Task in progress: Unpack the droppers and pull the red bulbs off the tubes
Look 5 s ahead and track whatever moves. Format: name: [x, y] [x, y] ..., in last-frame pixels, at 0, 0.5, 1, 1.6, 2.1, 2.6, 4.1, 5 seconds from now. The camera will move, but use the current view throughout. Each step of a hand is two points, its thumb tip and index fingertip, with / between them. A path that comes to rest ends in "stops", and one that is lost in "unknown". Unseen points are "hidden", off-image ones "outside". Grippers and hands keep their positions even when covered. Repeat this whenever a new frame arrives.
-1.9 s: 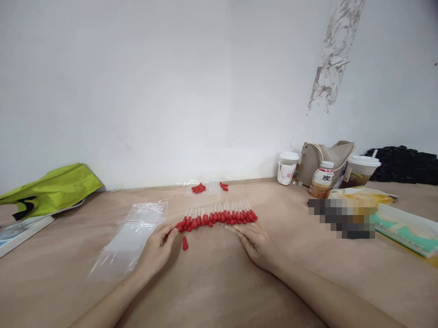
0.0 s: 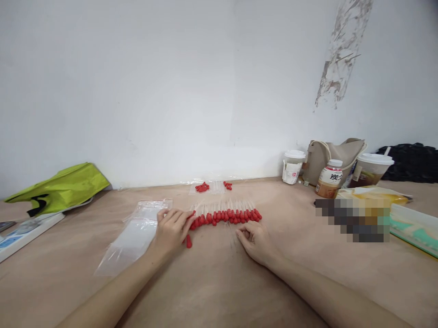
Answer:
red rubber bulb: [192, 214] [212, 238] [216, 248] [217, 256] [167, 223] [176, 233] stops
red rubber bulb: hidden hidden hidden hidden hidden hidden [208, 216] [212, 243]
clear dropper tube: [196, 207] [225, 237] [227, 246] [226, 255] [231, 223] [227, 232] hidden hidden
clear dropper tube: hidden hidden hidden hidden hidden hidden [211, 206] [229, 243]
left hand: [193, 220]/[194, 217] [208, 240]/[209, 235] [219, 251]/[221, 245] [216, 257]/[216, 258] [166, 226]/[171, 222] [180, 235]/[176, 232] [216, 218]/[211, 217] [209, 245]/[211, 239]
right hand: [240, 231]/[240, 235] [232, 243]/[228, 230] [230, 247]/[227, 247] [234, 253]/[234, 258] [238, 227]/[232, 226] [225, 238]/[229, 240] [240, 235]/[234, 230] [238, 244]/[234, 228]

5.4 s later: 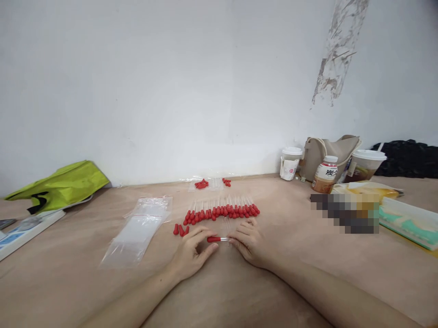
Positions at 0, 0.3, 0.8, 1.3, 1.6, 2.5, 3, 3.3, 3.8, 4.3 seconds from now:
red rubber bulb: [214, 240] [215, 249] [213, 248] [168, 212] [172, 228] hidden hidden hidden [173, 227] [173, 227]
red rubber bulb: hidden hidden hidden hidden hidden hidden [190, 215] [201, 220] [215, 241] [214, 242]
clear dropper tube: [226, 239] [225, 249] [224, 248] [234, 221] [232, 229] hidden hidden hidden hidden hidden
clear dropper tube: hidden hidden hidden hidden hidden hidden [194, 205] [211, 210] [227, 239] [224, 242]
left hand: [215, 243]/[218, 236] [216, 250]/[217, 249] [207, 245]/[209, 247] [171, 215]/[170, 211] [178, 221]/[174, 225] [192, 221]/[192, 216] [191, 213]/[191, 217] [195, 227]/[199, 226] [206, 245]/[211, 245] [215, 245]/[217, 245]
right hand: [232, 239]/[228, 239] [233, 246]/[230, 248] [237, 245]/[236, 249] [242, 224]/[237, 224] [234, 230]/[233, 231] [233, 238]/[232, 229] [238, 232]/[237, 231] [238, 231]/[236, 210] [233, 239]/[227, 238] [231, 243]/[230, 245]

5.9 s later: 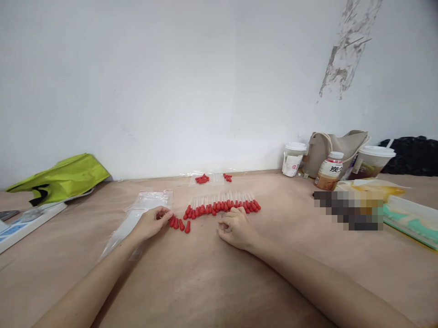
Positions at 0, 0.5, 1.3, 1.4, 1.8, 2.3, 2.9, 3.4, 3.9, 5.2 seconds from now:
red rubber bulb: [170, 208] [168, 215] [169, 218] stops
red rubber bulb: hidden hidden [186, 215] [202, 222] [212, 232] [213, 238] [213, 241] [195, 226] hidden [184, 199]
clear dropper tube: hidden hidden [191, 203] [217, 211] [227, 231] [225, 238] [225, 241] [236, 221] [235, 222] hidden
right hand: [222, 227]/[222, 228] [216, 238]/[222, 231] [241, 223]/[237, 214] [237, 228]/[236, 208] [233, 234]/[228, 227] [232, 236]/[229, 238] [235, 240]/[237, 245] [246, 224]/[241, 226] [240, 223]/[234, 222] [240, 231]/[234, 226]

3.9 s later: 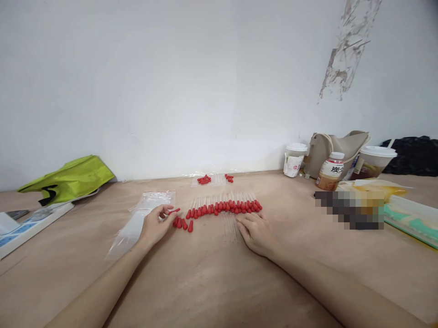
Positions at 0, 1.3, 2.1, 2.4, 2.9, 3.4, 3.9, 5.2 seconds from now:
red rubber bulb: hidden hidden [190, 203] [213, 228] [220, 237] [221, 243] [221, 245] [173, 212]
clear dropper tube: hidden hidden [202, 192] [231, 224] [233, 236] [231, 243] [230, 244] [236, 223]
right hand: [242, 223]/[236, 222] [241, 230]/[236, 226] [241, 219]/[241, 211] [244, 221]/[242, 206] [238, 236]/[232, 233] [238, 241]/[237, 243] [240, 243]/[239, 246] [239, 225]/[236, 224]

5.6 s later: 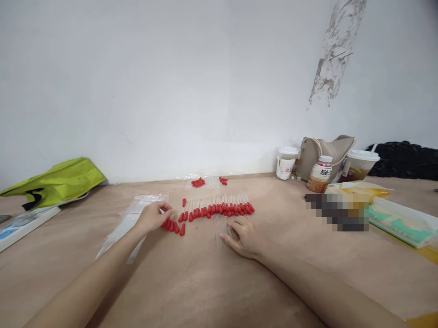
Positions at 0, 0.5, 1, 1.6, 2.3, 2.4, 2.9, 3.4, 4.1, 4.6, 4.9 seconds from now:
red rubber bulb: [184, 202] [184, 202] [160, 220] hidden hidden hidden hidden hidden hidden hidden hidden
red rubber bulb: hidden hidden hidden hidden [211, 202] [201, 207] [209, 237] [210, 243] [211, 249] [196, 228] [167, 206]
clear dropper tube: hidden hidden hidden hidden [220, 197] [212, 204] [223, 236] [220, 243] [220, 249] [231, 226] [235, 223]
left hand: [173, 210]/[171, 211] [185, 195]/[183, 193] [167, 215]/[162, 214] [192, 208]/[188, 209] [212, 204]/[212, 205] [205, 209]/[205, 210] [204, 241]/[203, 239] [212, 244]/[215, 248] [209, 246]/[209, 255] [192, 227]/[197, 227] [167, 206]/[166, 200]
right hand: [224, 235]/[229, 231] [231, 227]/[227, 227] [231, 228]/[226, 225] [232, 226]/[230, 228] [237, 224]/[236, 227] [237, 223]/[235, 220] [229, 239]/[223, 230] [223, 244]/[221, 243] [225, 248]/[226, 250] [237, 227]/[233, 227] [239, 222]/[238, 225]

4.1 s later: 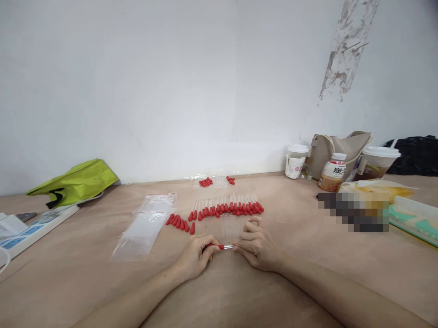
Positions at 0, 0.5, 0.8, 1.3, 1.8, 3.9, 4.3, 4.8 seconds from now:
red rubber bulb: [220, 247] [206, 226] [176, 204] [172, 215] [169, 219] hidden hidden hidden
red rubber bulb: hidden hidden hidden hidden hidden [189, 206] [217, 234] [223, 242]
clear dropper tube: [229, 247] [240, 224] [243, 221] [240, 227] hidden hidden hidden hidden
clear dropper tube: hidden hidden hidden hidden hidden [193, 189] [230, 232] [233, 242]
left hand: [218, 244]/[219, 253] [202, 225]/[206, 225] [177, 205]/[175, 199] [179, 217]/[176, 214] [174, 208]/[169, 215] [197, 196]/[192, 204] [222, 237]/[220, 237] [223, 244]/[221, 248]
right hand: [235, 246]/[236, 249] [246, 225]/[242, 225] [248, 221]/[247, 224] [242, 224]/[242, 225] [238, 229]/[241, 226] [244, 223]/[241, 220] [240, 240]/[235, 226] [240, 241]/[240, 243]

